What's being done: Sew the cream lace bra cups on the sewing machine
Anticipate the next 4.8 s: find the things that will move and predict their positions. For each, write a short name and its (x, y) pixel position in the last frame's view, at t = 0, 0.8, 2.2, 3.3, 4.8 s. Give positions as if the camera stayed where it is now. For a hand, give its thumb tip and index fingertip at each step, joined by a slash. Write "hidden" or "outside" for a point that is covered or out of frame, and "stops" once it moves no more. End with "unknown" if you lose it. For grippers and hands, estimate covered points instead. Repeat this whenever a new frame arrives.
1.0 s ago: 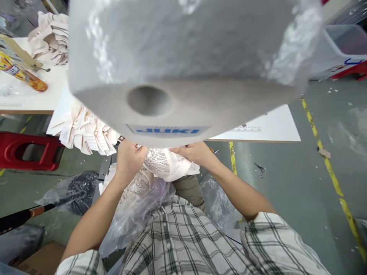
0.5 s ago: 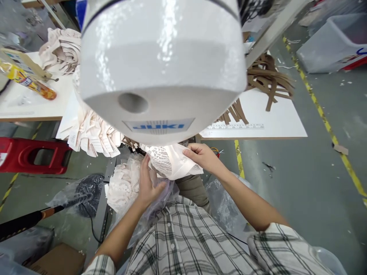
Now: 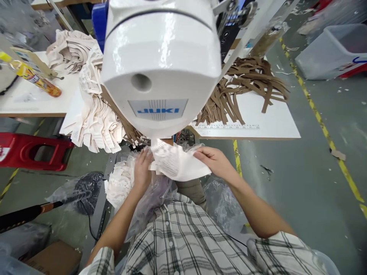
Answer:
cream lace bra: hidden (125, 179) (166, 156) (174, 157) (167, 153)
right hand: (195, 152)/(195, 158) (134, 212)/(129, 195) (170, 139)/(181, 147) (192, 163)/(190, 168) (169, 140)/(174, 137)

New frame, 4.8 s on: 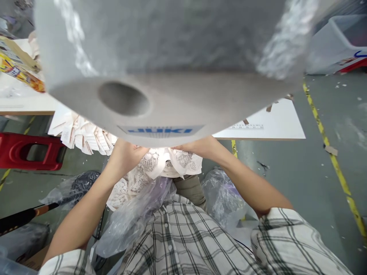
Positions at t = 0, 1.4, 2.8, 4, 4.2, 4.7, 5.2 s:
cream lace bra: (166, 161) (182, 187) (169, 163) (169, 173) stops
cream lace bra: hidden hidden hidden (123, 185) (119, 182) (107, 243) (181, 204)
left hand: (150, 143)/(140, 149) (179, 189)/(175, 175) (164, 175)/(160, 161) (118, 197)/(115, 206) (118, 198)/(111, 202) (108, 215)/(103, 231) (160, 194)/(158, 196)
right hand: (168, 147)/(173, 142) (174, 183)/(175, 188) (184, 154)/(192, 163) (145, 187)/(143, 174) (128, 214)/(121, 193) (116, 238)/(115, 220) (193, 216)/(199, 215)

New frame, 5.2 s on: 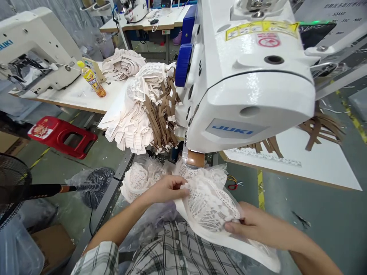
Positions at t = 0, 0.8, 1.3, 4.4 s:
cream lace bra: (209, 208) (203, 171) (201, 169) (191, 167)
left hand: (191, 192)/(187, 195) (191, 153)/(179, 160) (185, 152)/(174, 152) unknown
right hand: (221, 222)/(225, 226) (207, 153)/(215, 165) (204, 152)/(209, 161) (214, 167)/(205, 163)

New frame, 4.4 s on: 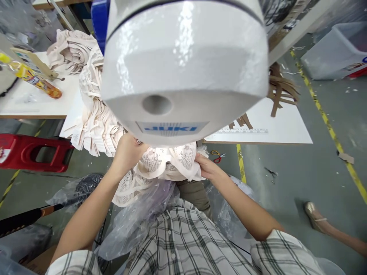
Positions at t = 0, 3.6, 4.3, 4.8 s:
cream lace bra: (168, 161) (209, 161) (245, 170) (234, 169)
right hand: (189, 157)/(182, 153) (235, 164)/(241, 165) outside unknown

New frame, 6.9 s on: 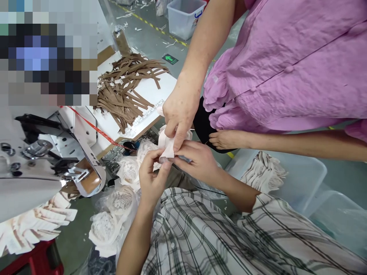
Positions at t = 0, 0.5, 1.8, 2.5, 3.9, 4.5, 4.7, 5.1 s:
pale pink-cream bra: (167, 144) (164, 147) (168, 156) (156, 160) (155, 161) (157, 162) (164, 151) (167, 146)
left hand: (168, 161)/(167, 152) (167, 160)/(168, 158) (162, 160)/(164, 165) (147, 163)/(148, 172) (144, 171)/(145, 169) (145, 171)/(146, 170) stops
right hand: (171, 156)/(168, 157) (171, 160)/(167, 161) (174, 158)/(164, 151) (156, 166)/(165, 161) (150, 172)/(155, 170) (152, 172)/(157, 173) stops

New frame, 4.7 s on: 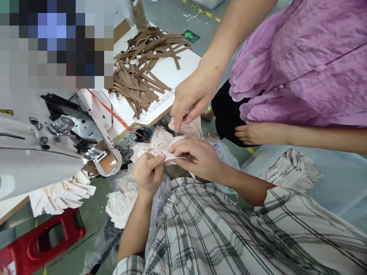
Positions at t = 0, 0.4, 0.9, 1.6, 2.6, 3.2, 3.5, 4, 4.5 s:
pale pink-cream bra: (182, 137) (186, 132) (186, 133) (178, 151) (172, 148) (187, 128) (194, 128) (193, 126) (195, 132)
left hand: (160, 158)/(164, 157) (161, 158)/(165, 157) (163, 158)/(166, 157) (161, 147)/(165, 152) (165, 154)/(163, 151) (167, 156)/(164, 153) (167, 155)/(165, 152) (169, 153)/(165, 153) (166, 159)/(163, 158)
right hand: (170, 159)/(175, 158) (172, 158)/(174, 158) (173, 158)/(174, 157) (169, 152)/(167, 151) (173, 154)/(175, 155) (174, 153)/(176, 154) (175, 153)/(175, 153) (173, 156)/(174, 160) (172, 159)/(175, 160)

